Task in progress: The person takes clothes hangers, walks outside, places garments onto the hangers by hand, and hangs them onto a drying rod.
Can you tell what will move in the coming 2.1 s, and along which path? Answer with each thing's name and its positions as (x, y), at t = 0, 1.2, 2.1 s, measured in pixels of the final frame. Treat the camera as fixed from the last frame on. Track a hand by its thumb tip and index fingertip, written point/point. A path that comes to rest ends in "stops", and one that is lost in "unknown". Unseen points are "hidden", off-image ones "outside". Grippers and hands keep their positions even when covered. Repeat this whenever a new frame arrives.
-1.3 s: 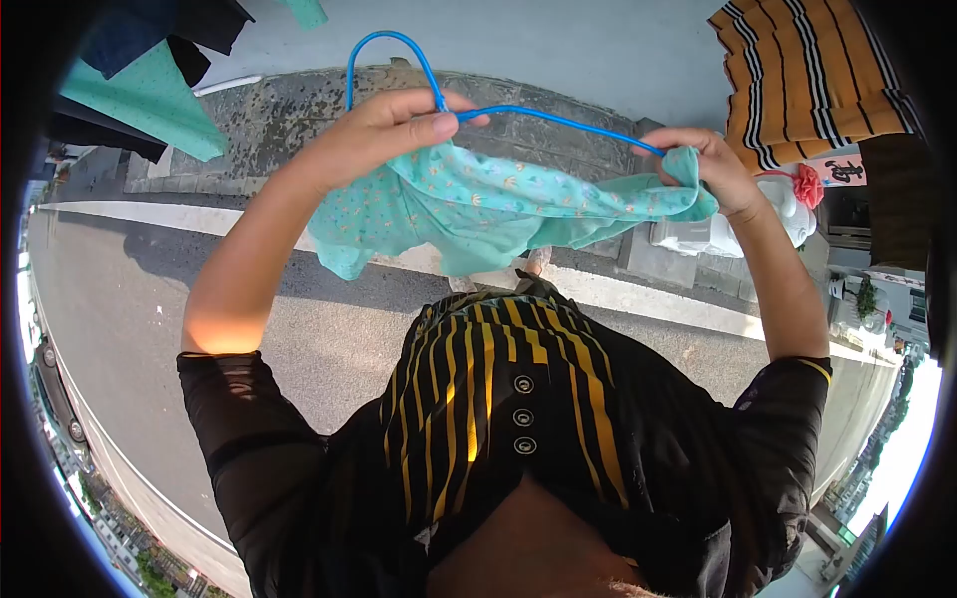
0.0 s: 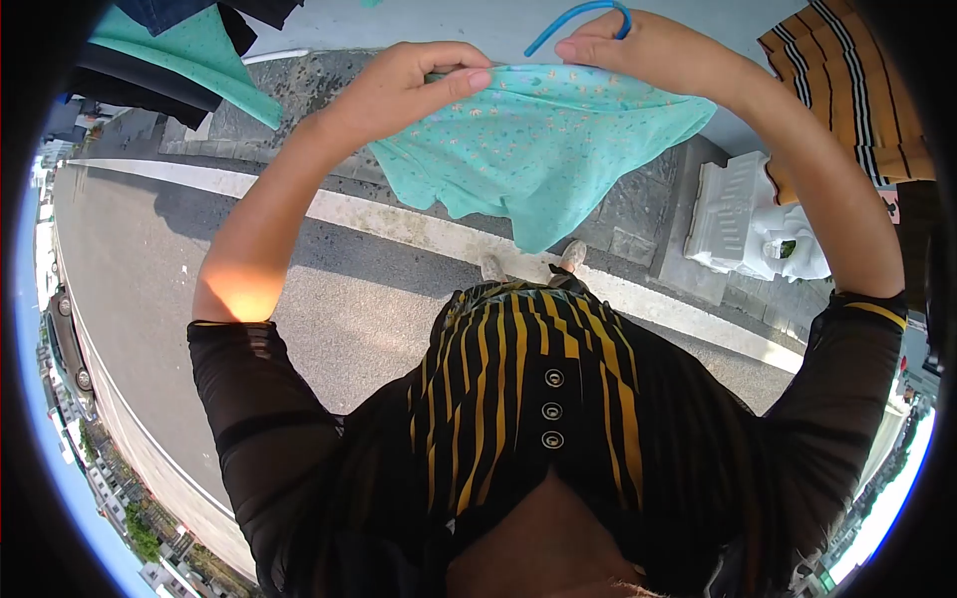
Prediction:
blue clothes hanger: (586, 52) (691, 21) hidden
mint green patterned shirt: (535, 147) (626, 110) hidden
left hand: (486, 84)/(488, 77) (504, 13)/(490, 12) (581, 51)/outside
right hand: (562, 45)/(572, 65) outside unknown

